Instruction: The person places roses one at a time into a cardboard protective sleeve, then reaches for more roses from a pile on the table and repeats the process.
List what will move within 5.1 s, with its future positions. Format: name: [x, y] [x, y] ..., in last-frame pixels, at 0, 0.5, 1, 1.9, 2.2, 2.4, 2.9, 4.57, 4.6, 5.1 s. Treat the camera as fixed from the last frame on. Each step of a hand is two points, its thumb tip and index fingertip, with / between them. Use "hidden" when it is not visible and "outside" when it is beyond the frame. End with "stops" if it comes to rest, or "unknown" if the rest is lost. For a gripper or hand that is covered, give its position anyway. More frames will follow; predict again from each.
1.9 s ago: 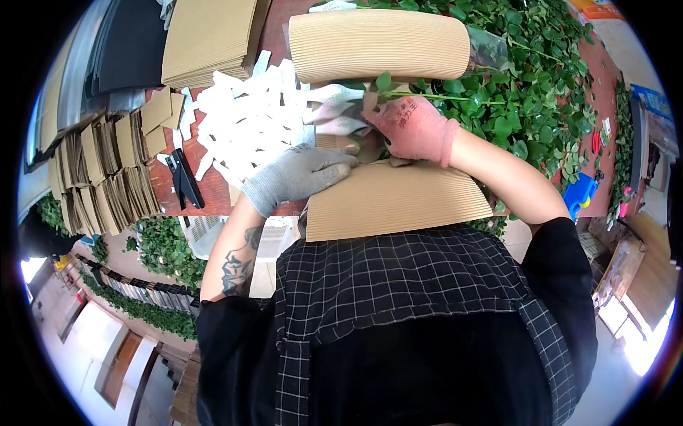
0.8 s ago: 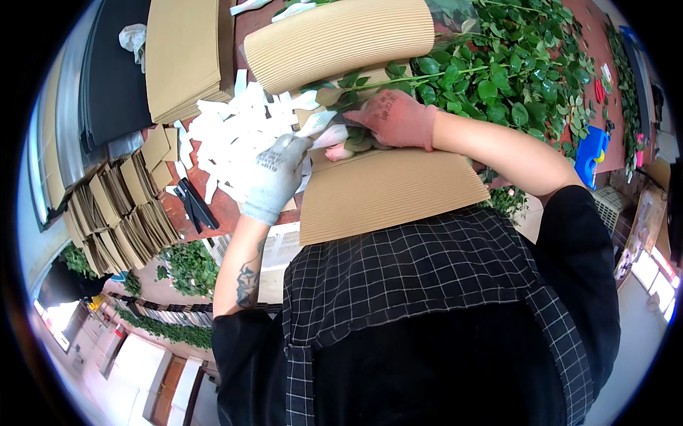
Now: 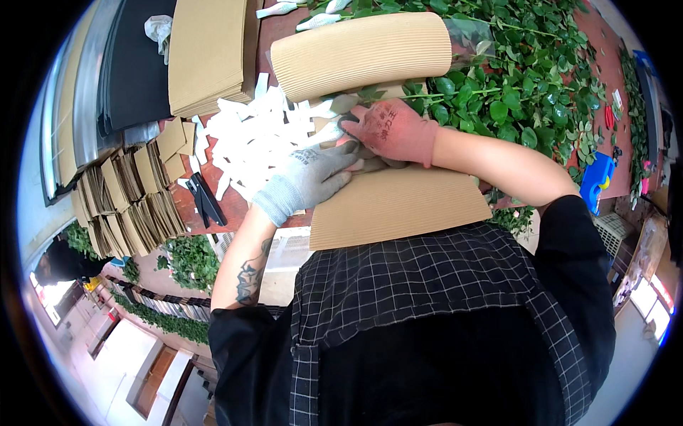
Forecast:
large pink rose: [323, 109] [339, 104] [341, 107] [344, 107] hidden hidden hidden [354, 94] [355, 94] [348, 95]
pink rose: [329, 131] [347, 128] stops
left hand: [348, 174]/[355, 156] [349, 174]/[357, 159] [323, 138]/[327, 131] [352, 158]/[350, 140] [347, 151]/[348, 132] [326, 125]/[327, 115] [351, 152]/[346, 112] [368, 156]/[361, 125] [368, 155]/[362, 126] [325, 117]/[316, 103]
right hand: [366, 137]/[351, 124] [377, 128]/[364, 118] [380, 130]/[375, 122] [375, 117]/[362, 98] [376, 119]/[364, 106] [377, 117]/[364, 108] [370, 119]/[359, 109] [397, 102]/[382, 89] [395, 100]/[381, 88] [390, 101]/[374, 88]

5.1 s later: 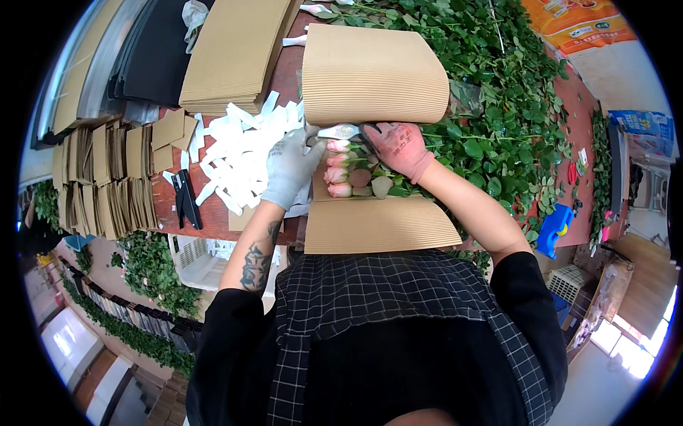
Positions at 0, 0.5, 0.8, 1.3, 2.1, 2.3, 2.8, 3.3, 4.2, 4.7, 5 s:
large pink rose: [344, 131] [342, 131] [388, 120] [379, 167] [473, 145] [482, 142] [506, 260] [507, 326] [490, 356] [490, 343] [479, 364]
left hand: [321, 145]/[315, 131] [346, 183]/[348, 158] [347, 179]/[353, 154] [354, 182]/[364, 168] [431, 198]/[449, 114] [474, 165]/[500, 126] [364, 248]/[396, 212] [471, 366]/[527, 348] [489, 360]/[496, 355] [488, 351]/[519, 346] [480, 376]/[507, 361]
right hand: [379, 143]/[367, 129] [375, 140]/[370, 131] [434, 144]/[425, 118] [433, 179]/[422, 155] [503, 180]/[512, 149] [492, 173]/[498, 141] unknown

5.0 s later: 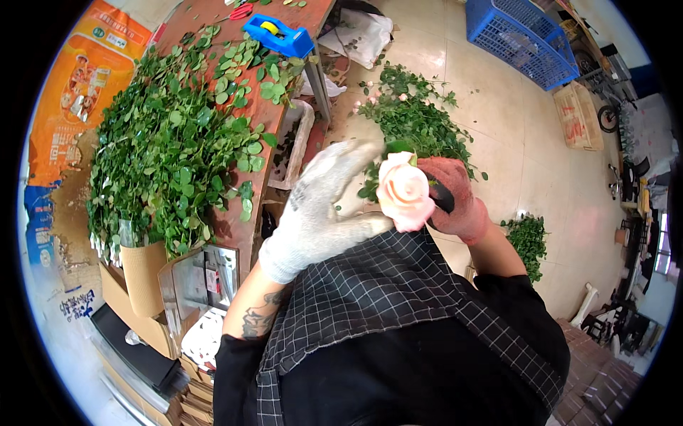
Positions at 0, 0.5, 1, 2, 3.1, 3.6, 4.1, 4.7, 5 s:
large pink rose: [404, 192] [406, 197] [387, 207] [388, 191] [116, 283] [185, 292] [186, 283] [182, 281] [184, 274]
left hand: [384, 225]/[375, 151] [386, 241]/[363, 168] [356, 228]/[347, 207] [318, 252]/[297, 237] [188, 296]/[179, 287] [193, 291]/[182, 285] [196, 291]/[186, 283] stops
right hand: [416, 200]/[410, 167] [400, 215]/[384, 183] [394, 217]/[379, 189] [385, 203]/[387, 190] [84, 252]/[81, 264] [184, 270]/[178, 276] [186, 264]/[183, 267] [182, 264]/[174, 267] [184, 261]/[174, 265]

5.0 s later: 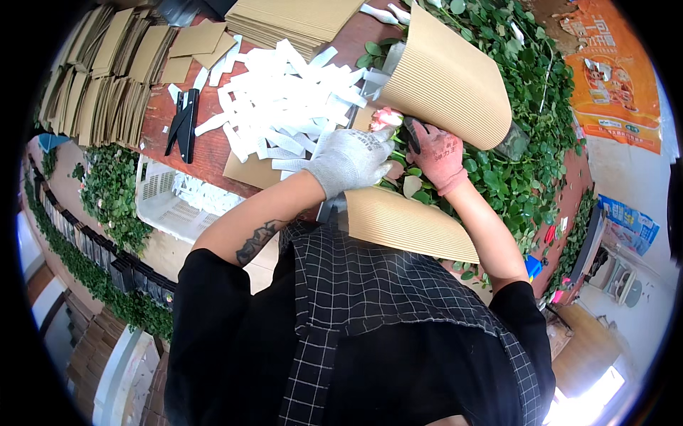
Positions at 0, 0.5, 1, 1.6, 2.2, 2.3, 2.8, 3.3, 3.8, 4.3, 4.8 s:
large pink rose: [386, 119] [382, 117] [373, 113] [372, 114] [382, 116] stops
left hand: [387, 166]/[385, 147] [383, 158]/[390, 131] [373, 154]/[379, 124] [370, 153]/[376, 119] [373, 139]/[382, 122] [367, 132]/[377, 119] [372, 134]/[391, 128] [380, 140]/[388, 135] [372, 144]/[379, 141] [369, 158]/[372, 154] [352, 122]/[361, 113]
right hand: [412, 145]/[412, 123] [406, 144]/[402, 132] [494, 161]/[495, 147] [509, 176]/[517, 161] [429, 168]/[434, 158] [419, 167]/[424, 160] [389, 164]/[399, 155] [386, 172]/[393, 162] [379, 173]/[386, 165] [384, 187]/[386, 179] [388, 191]/[386, 178]

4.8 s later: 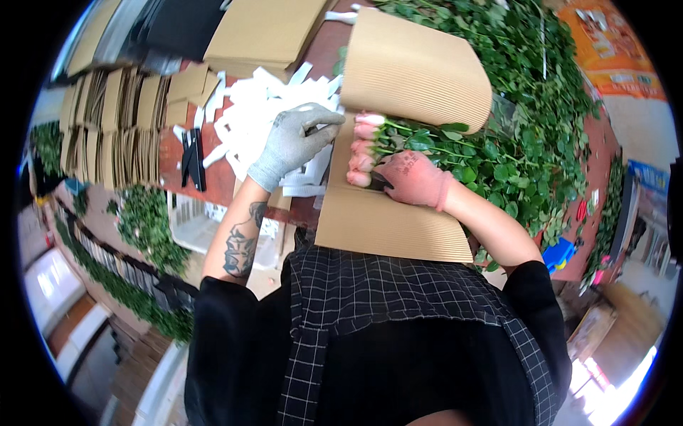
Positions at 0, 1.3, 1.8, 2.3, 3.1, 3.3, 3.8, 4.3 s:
corrugated cardboard sleeve: [403, 144] [403, 144] [403, 144] [419, 120] [409, 158] [409, 156] [404, 169] [402, 156]
small cardboard square: [188, 83] [188, 83] [188, 83] [188, 83] [188, 83] [197, 80] [249, 90] [381, 157]
left hand: [333, 132]/[341, 121] [361, 161]/[372, 148] [356, 161]/[367, 148] [345, 101]/[310, 29] [212, 109]/[207, 93] [186, 95]/[187, 77] [239, 118]/[244, 112] [364, 168]/[362, 169]
right hand: [389, 191]/[386, 178] [388, 144]/[390, 132] [429, 136]/[435, 105] [532, 97]/[521, 62] [374, 187]/[360, 164] [376, 188]/[364, 166] [371, 187]/[359, 161] [421, 138]/[388, 132]

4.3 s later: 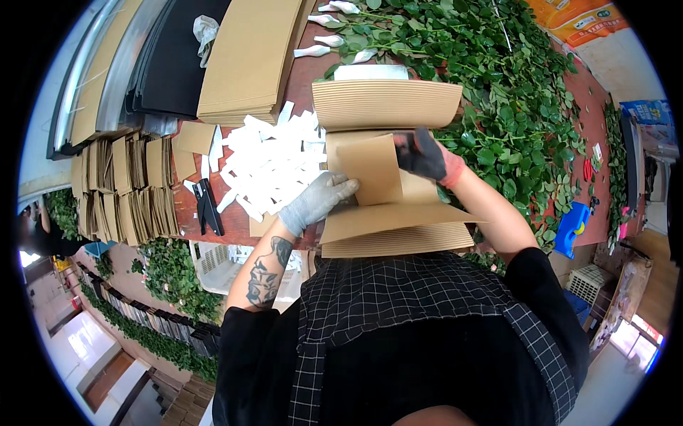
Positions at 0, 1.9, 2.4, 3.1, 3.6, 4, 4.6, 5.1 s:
rose with white mesh cap: [314, 51] [314, 51] outside hidden hidden hidden hidden hidden
bunch of mesh-capped roses: hidden [353, 30] [353, 30] [364, 36] [363, 37] outside outside outside
left hand: [358, 185]/[359, 186] [365, 228]/[366, 208] [274, 47]/[273, 38] [338, 50]/[343, 48] [345, 24]/[351, 14] outside/[375, 7] [338, 53]/[333, 48] [343, 7]/[349, 8]
right hand: [398, 144]/[369, 147] [401, 48]/[401, 39] outside [394, 53]/[376, 30] [389, 53]/[379, 41] [404, 7]/outside [425, 10]/outside [424, 4]/outside

